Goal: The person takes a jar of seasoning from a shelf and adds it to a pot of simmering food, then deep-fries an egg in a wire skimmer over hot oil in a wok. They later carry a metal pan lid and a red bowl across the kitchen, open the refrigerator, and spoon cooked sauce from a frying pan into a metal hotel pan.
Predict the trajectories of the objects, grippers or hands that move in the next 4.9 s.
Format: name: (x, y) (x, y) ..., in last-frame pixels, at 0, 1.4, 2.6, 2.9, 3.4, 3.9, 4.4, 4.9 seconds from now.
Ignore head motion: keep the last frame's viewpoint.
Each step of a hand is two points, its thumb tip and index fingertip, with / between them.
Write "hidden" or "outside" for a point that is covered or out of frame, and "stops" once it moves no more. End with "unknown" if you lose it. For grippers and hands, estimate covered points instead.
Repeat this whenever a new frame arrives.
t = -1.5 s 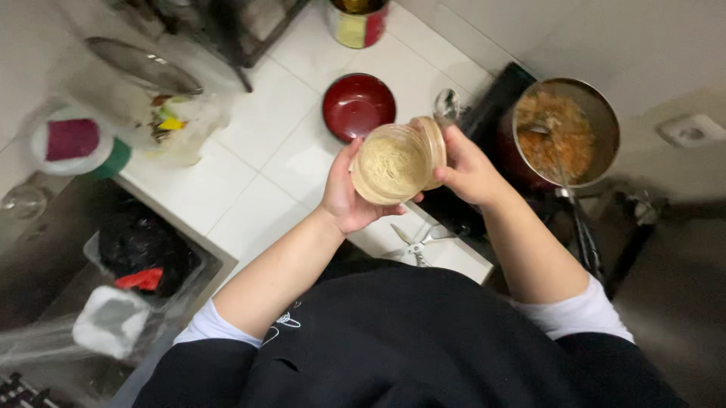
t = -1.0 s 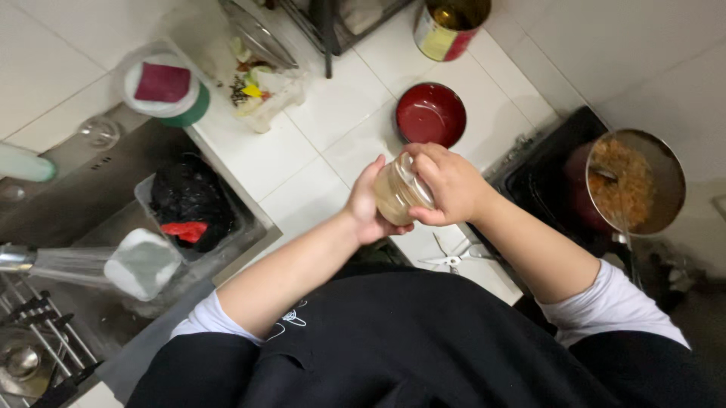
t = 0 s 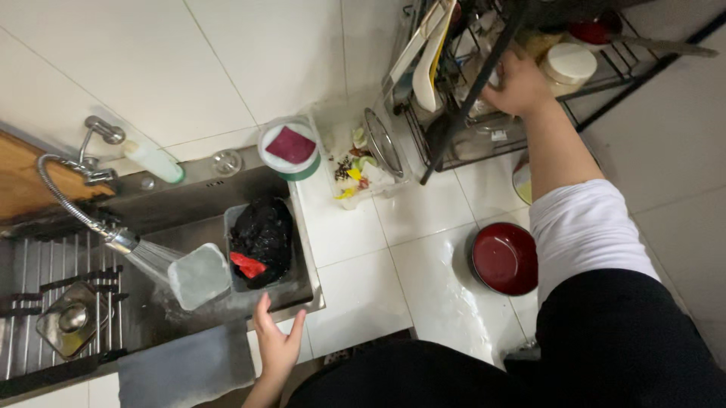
left hand: (302, 312)/(262, 292) (457, 345)/(464, 324) (451, 330)/(455, 316) (461, 337)/(466, 325) (451, 333)/(455, 322) (448, 330)/(452, 320) stops
right hand: (470, 80)/(490, 56) outside outside outside outside outside outside outside

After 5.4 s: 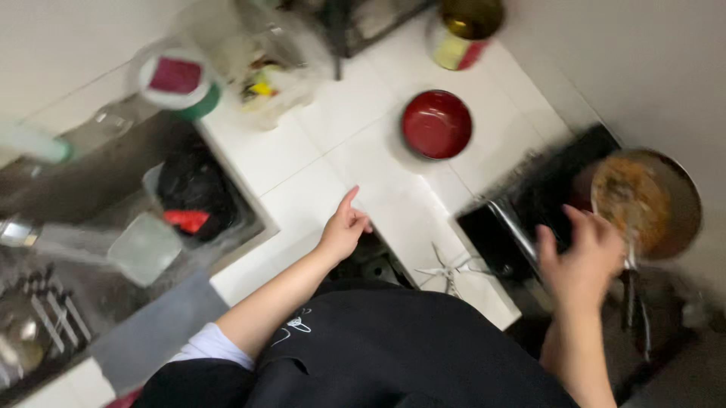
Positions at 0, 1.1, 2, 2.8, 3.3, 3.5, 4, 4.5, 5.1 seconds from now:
wire mesh skimmer: (270, 32) (252, 37) (215, 63) (217, 183) outside outside outside outside outside
left hand: (365, 218)/(358, 190) (195, 368)/(197, 358) (176, 336)/(178, 326) (173, 337)/(212, 328) outside outside outside outside outside
right hand: (541, 230)/(565, 208) outside outside (207, 196)/(205, 204) outside outside outside outside (33, 185)/(42, 177)

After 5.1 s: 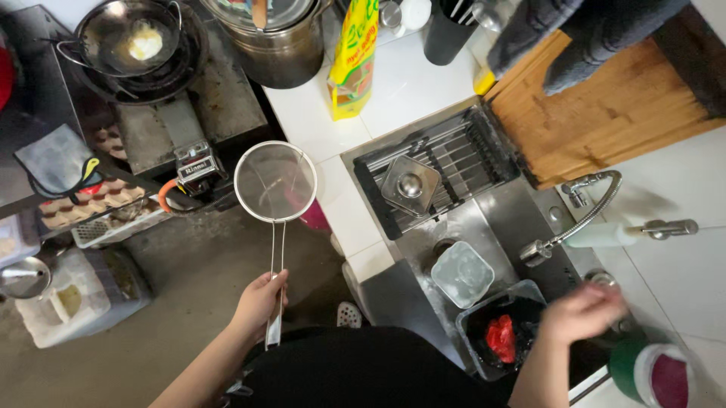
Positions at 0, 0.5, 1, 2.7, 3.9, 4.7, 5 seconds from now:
wire mesh skimmer: (276, 182) (240, 148) (168, 125) (155, 107) (177, 133) (199, 140) (207, 142)
dark wooden spatula: hidden hidden hidden (542, 21) (462, 357) (407, 404) outside
left hand: (283, 272)/(284, 285) (233, 239)/(233, 252) (192, 216)/(191, 227) (181, 194)/(188, 201) (146, 228)/(147, 235) (163, 230)/(163, 238) (166, 229)/(165, 235)
right hand: (584, 275)/(587, 276) (397, 259)/(419, 224) (412, 118)/(428, 109) outside (448, 325)/(447, 328) (422, 379)/(416, 367) (430, 403)/(421, 388)

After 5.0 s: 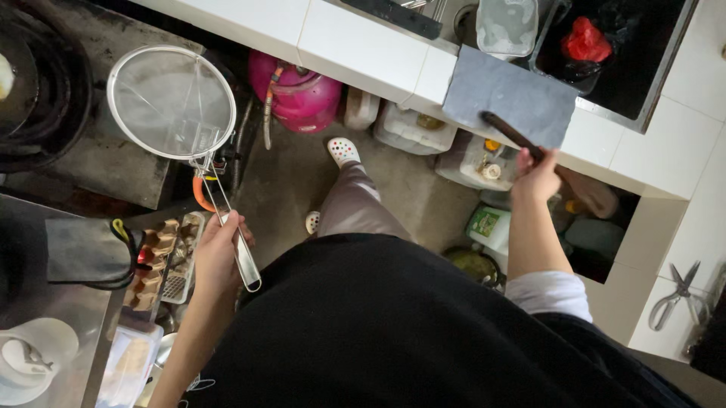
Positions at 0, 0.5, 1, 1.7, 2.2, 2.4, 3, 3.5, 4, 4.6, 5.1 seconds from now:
wire mesh skimmer: (171, 103) (171, 110) (34, 198) outside outside outside outside outside outside outside outside
dark wooden spatula: (552, 165) (525, 108) (287, 49) (248, 108) (109, 50) (44, 36) outside outside (41, 29) (29, 59) outside
fried egg: (3, 77) (3, 77) (3, 77) (3, 77) (3, 77) (3, 77) (3, 77) outside (4, 93) outside outside
left hand: (233, 213)/(238, 219) (235, 215)/(243, 215) (178, 276)/(190, 270) (140, 319)/(157, 304) (129, 311)/(143, 296) (143, 297)/(159, 289) (125, 249)/(131, 239) (118, 235)/(117, 229) (110, 253)/(106, 247) (116, 272)/(110, 266) (116, 279)/(110, 273)
right hand: (561, 141)/(542, 139) (506, 95)/(492, 113) (286, 42)/(289, 51) (258, 114)/(259, 119) (160, 80)/(149, 66) (97, 40)/(93, 25) (52, 37)/(25, 23) (45, 17)/(23, 8) (65, 14)/(60, 11) (49, 52)/(42, 50) (35, 38)/(8, 26)

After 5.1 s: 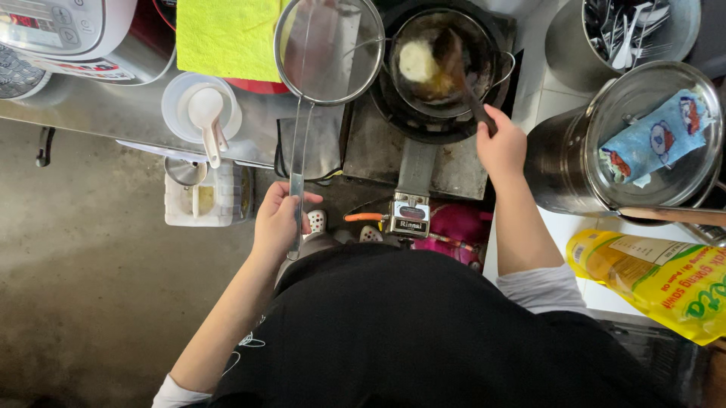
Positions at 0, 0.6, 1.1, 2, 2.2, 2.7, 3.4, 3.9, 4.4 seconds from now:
wire mesh skimmer: (329, 48) (357, 56) (348, 56) (354, 57) (355, 60) (360, 62) stops
dark wooden spatula: (465, 85) (473, 105) (473, 105) (464, 110) (460, 110) (459, 110) (455, 104) (452, 113) (469, 106)
fried egg: (416, 61) (436, 67) (448, 61) (443, 76) (446, 72) (443, 61) (431, 75) (450, 82) (447, 80)
left hand: (294, 198)/(299, 192) (312, 196)/(316, 191) (310, 199)/(315, 193) (316, 199)/(321, 193) (317, 201)/(322, 195) (322, 199)/(326, 195) stops
right hand: (481, 122)/(486, 104) (484, 146)/(488, 127) (484, 149)/(488, 130) (481, 153)/(483, 134) (480, 155)/(482, 136) (480, 155)/(480, 136) (469, 132)/(468, 120) (467, 139)/(464, 128) (484, 140)/(481, 128)

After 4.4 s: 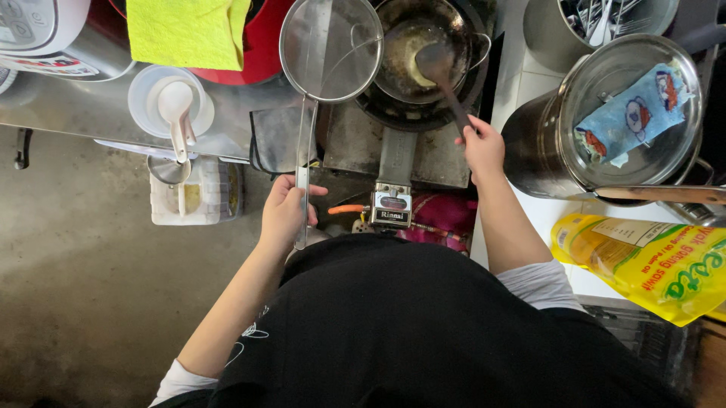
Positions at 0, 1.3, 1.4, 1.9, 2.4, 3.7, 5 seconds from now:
wire mesh skimmer: (331, 48) (337, 44) (337, 45) (335, 47) (336, 49) (329, 50) (315, 49)
dark wooden spatula: (448, 91) (465, 83) (470, 79) (458, 97) (440, 87) (458, 92) (430, 89)
fried egg: (421, 63) (419, 67) (418, 67) (406, 55) (417, 34) (400, 55) (404, 39)
right hand: (464, 125)/(461, 113) (486, 117)/(489, 103) (490, 116)/(494, 101) (483, 121)/(480, 110) (452, 112)/(452, 103) (477, 113)/(480, 105) (442, 113)/(444, 101)

